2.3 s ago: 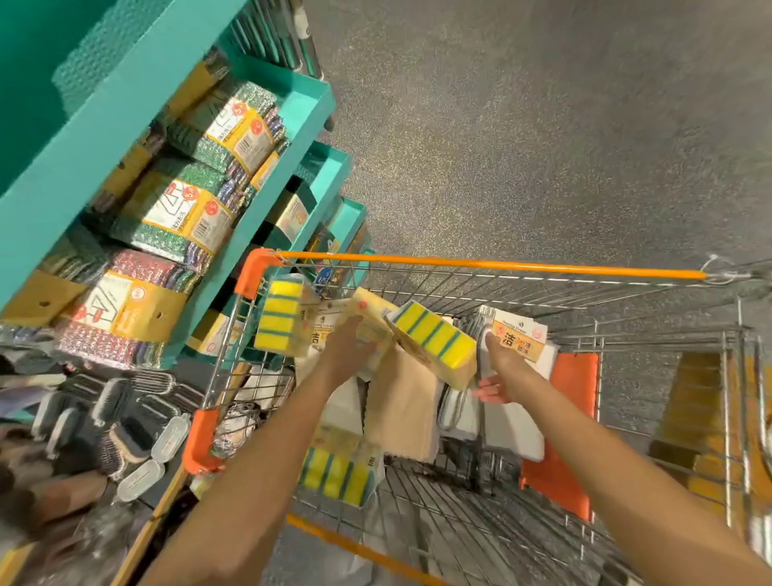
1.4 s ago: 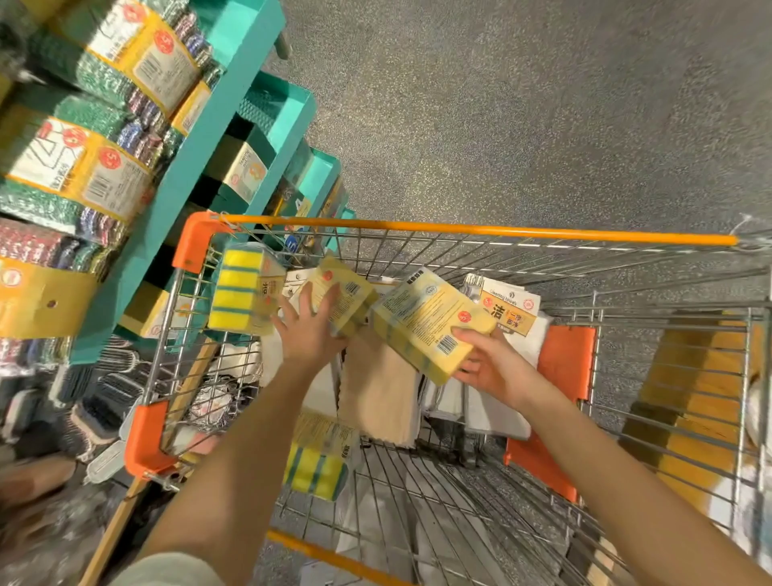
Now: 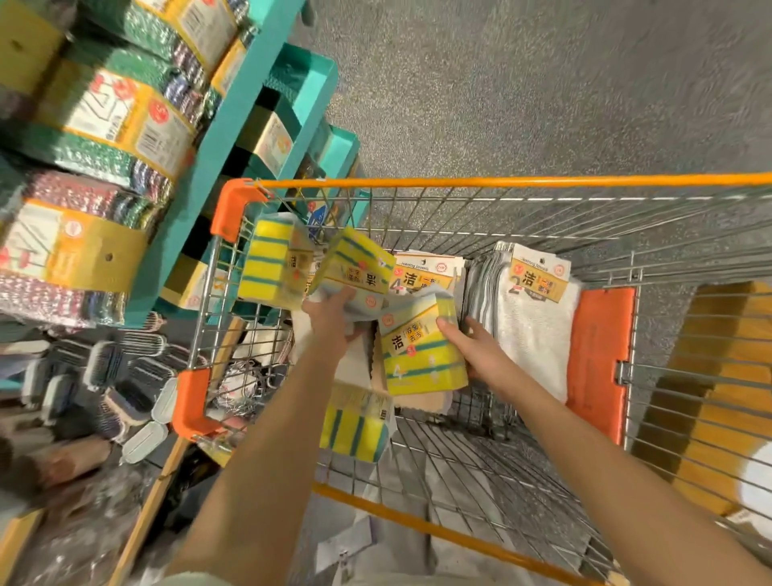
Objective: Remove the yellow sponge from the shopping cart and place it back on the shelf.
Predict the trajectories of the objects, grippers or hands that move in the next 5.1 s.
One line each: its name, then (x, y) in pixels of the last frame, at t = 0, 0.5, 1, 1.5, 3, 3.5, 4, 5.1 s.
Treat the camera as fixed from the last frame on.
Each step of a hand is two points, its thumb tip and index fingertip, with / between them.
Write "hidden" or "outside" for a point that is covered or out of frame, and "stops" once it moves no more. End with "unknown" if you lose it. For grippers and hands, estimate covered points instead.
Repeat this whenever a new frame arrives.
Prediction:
yellow sponge pack: (420, 344) (455, 329) (495, 331) outside outside hidden hidden outside
yellow sponge pack: (353, 275) (346, 279) (271, 329) outside outside outside outside outside
left hand: (356, 293)/(329, 298) (332, 303)/(296, 288) (197, 415)/(143, 345) outside outside outside unknown
right hand: (437, 322)/(446, 320) (463, 315)/(481, 296) (551, 272)/(506, 263) outside/(11, 172) outside outside outside outside

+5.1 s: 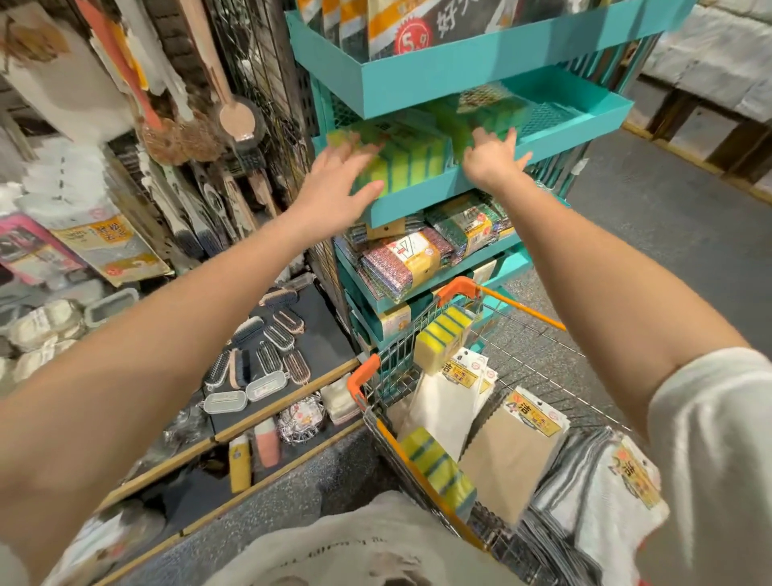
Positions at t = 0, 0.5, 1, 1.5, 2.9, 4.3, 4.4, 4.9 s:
yellow sponge pack: (480, 117) (482, 118) (530, 100) stops
yellow sponge pack: (396, 155) (406, 148) (447, 32) stops
yellow sponge pack: (443, 338) (443, 338) (443, 338) (443, 338) (464, 322) (531, 252) (539, 197) (513, 72)
yellow sponge pack: (438, 471) (438, 471) (438, 471) (438, 471) (535, 392) (607, 339) (607, 327) (598, 272)
left hand: (381, 180)/(375, 144) (375, 181)/(368, 168) (464, 324)/(474, 323) (435, 435)/(421, 438) (464, 341)/(445, 323) (477, 280)/(463, 203) (468, 251)/(450, 158) (421, 174)/(422, 103)
right hand: (476, 157)/(477, 139) (476, 151)/(467, 133) (520, 302)/(514, 296) (474, 472)/(470, 490) (550, 417)/(548, 413) (614, 396)/(590, 363) (613, 380)/(591, 353) (595, 312)/(577, 303)

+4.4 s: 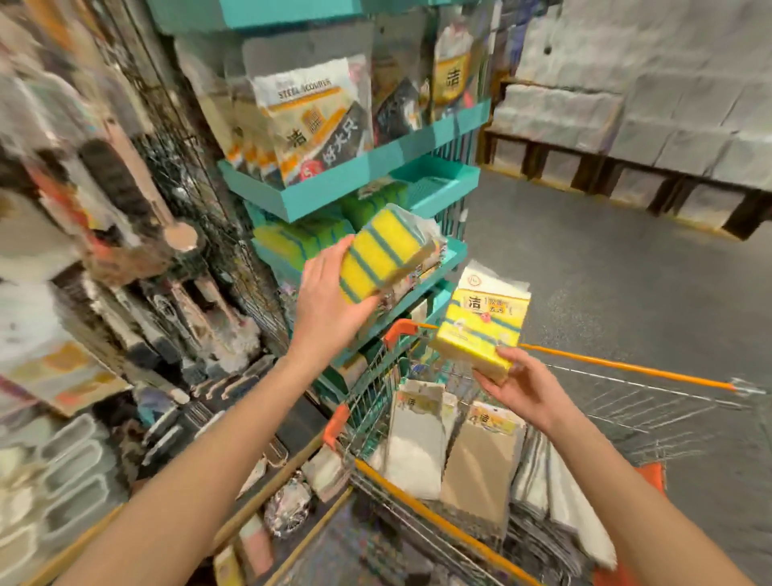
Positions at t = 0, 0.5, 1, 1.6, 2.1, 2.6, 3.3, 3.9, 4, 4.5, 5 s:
yellow sponge pack: (386, 254) (345, 211) (350, 217) (348, 222) (349, 222) (396, 197) stops
yellow sponge pack: (484, 320) (473, 289) (475, 290) (480, 291) (455, 294) (446, 278) (350, 224) (344, 224) (343, 223) (342, 221) (329, 230)
left hand: (378, 293)/(350, 237) (337, 250)/(326, 206) (337, 253)/(298, 206) (331, 255)/(318, 211) (333, 248)/(321, 206) (375, 266)/(380, 250) (343, 264)/(334, 219) (325, 259)/(325, 216) (324, 256)/(316, 214) (325, 258)/(332, 222) (328, 274)/(325, 226)
right hand: (497, 354)/(490, 344) (481, 314)/(474, 312) (483, 314)/(477, 311) (487, 312)/(483, 309) (463, 315)/(460, 314) (455, 299)/(449, 296) (386, 286)/(376, 280) (442, 298)/(429, 298) (447, 299)/(435, 298) (442, 304)/(433, 302) (441, 310)/(432, 308)

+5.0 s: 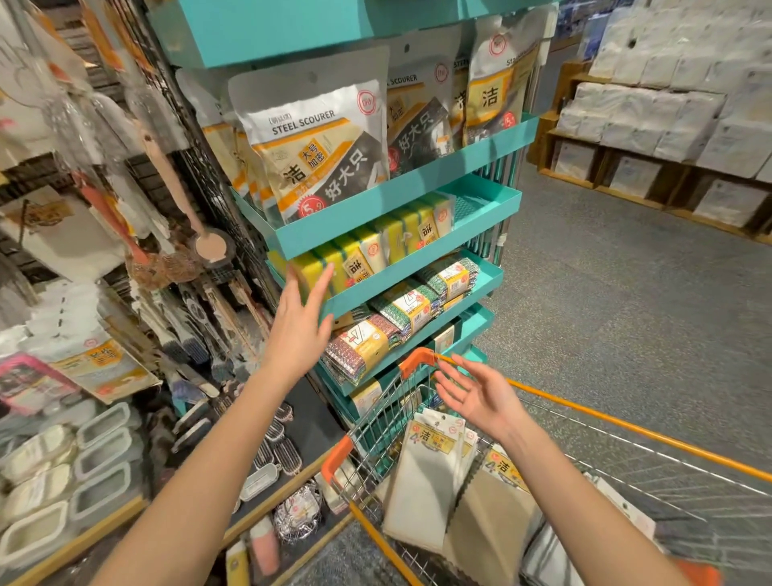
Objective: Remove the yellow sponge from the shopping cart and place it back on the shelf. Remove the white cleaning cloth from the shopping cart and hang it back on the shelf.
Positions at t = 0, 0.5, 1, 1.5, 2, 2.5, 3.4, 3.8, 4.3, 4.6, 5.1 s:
white cleaning cloth pack: (423, 483) (423, 483) (423, 483) (425, 478) (417, 472) (401, 459) (390, 431) (195, 448) outside outside outside
white cleaning cloth pack: hidden hidden (454, 381) (454, 381) (454, 381) (446, 403) (437, 454) (223, 498) outside outside outside
left hand: (330, 312)/(328, 262) (385, 445)/(401, 437) (402, 475)/(407, 471) (403, 474)/(401, 475) (411, 457)/(400, 454) (396, 449)/(388, 445) (370, 437)/(369, 427) (153, 464)/(160, 445) outside outside outside
right hand: (453, 361)/(445, 355) (470, 453)/(464, 449) (466, 486)/(459, 476) (444, 492)/(450, 494) (441, 495)/(439, 488) (441, 480)/(447, 479) (475, 476)/(478, 464) (313, 477)/(318, 446) (83, 415)/(88, 392) (28, 368)/(32, 354) outside

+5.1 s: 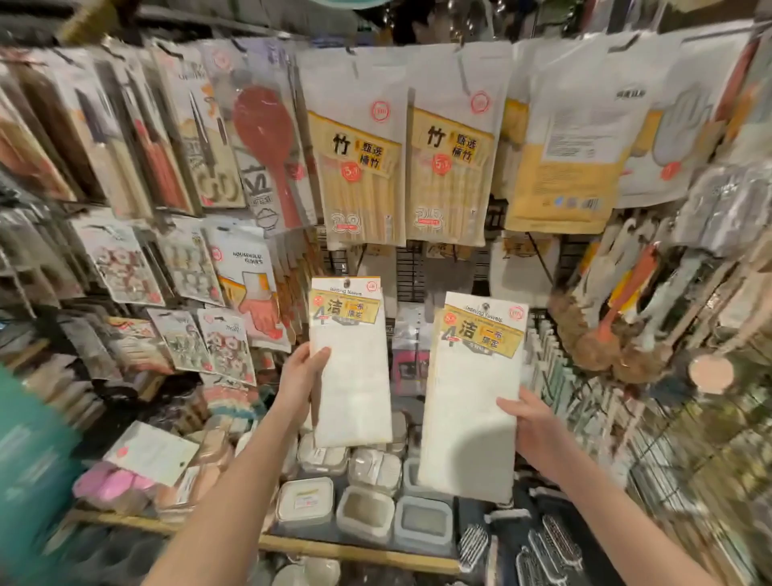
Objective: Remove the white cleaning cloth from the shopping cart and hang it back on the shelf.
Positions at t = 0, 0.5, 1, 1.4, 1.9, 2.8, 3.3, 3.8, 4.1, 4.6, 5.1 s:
white cleaning cloth pack: (350, 362) (345, 345) (345, 350) (347, 336) (357, 264) (357, 264) (357, 264) hidden hidden hidden hidden
white cleaning cloth pack: (473, 396) (418, 374) (394, 363) (391, 364) (336, 351) (351, 309) (362, 320) stops
left hand: (330, 353)/(333, 345) (330, 338)/(333, 333) (331, 341)/(333, 334) (332, 325)/(332, 323) (318, 310)/(319, 308) (314, 317)/(320, 310) (449, 405)/(460, 401) outside outside outside outside
right hand: (490, 407)/(481, 383) (452, 391)/(449, 373) (430, 383)/(428, 367) (425, 382)/(424, 366) (371, 363)/(369, 353) (375, 339)/(384, 345) (535, 458)/(539, 452) outside outside outside outside

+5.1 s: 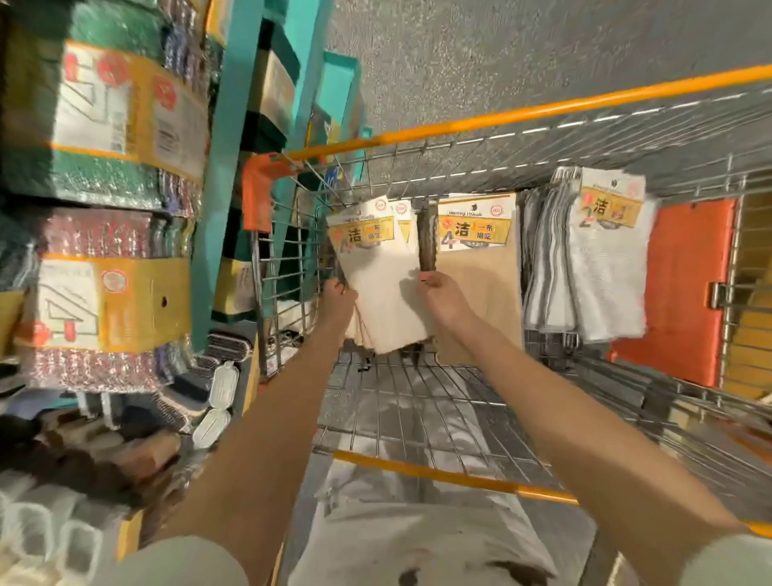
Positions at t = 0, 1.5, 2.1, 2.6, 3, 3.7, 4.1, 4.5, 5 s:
white cleaning cloth pack: (381, 280) (345, 294) (349, 377) outside outside outside outside outside outside
white cleaning cloth pack: (407, 230) (408, 279) (526, 323) outside outside outside outside outside outside
left hand: (357, 296)/(349, 288) (330, 277)/(320, 266) (303, 379)/(294, 352) outside outside outside outside outside outside
right hand: (420, 286)/(416, 279) (409, 282)/(429, 286) (572, 387)/(571, 349) outside outside outside outside outside outside

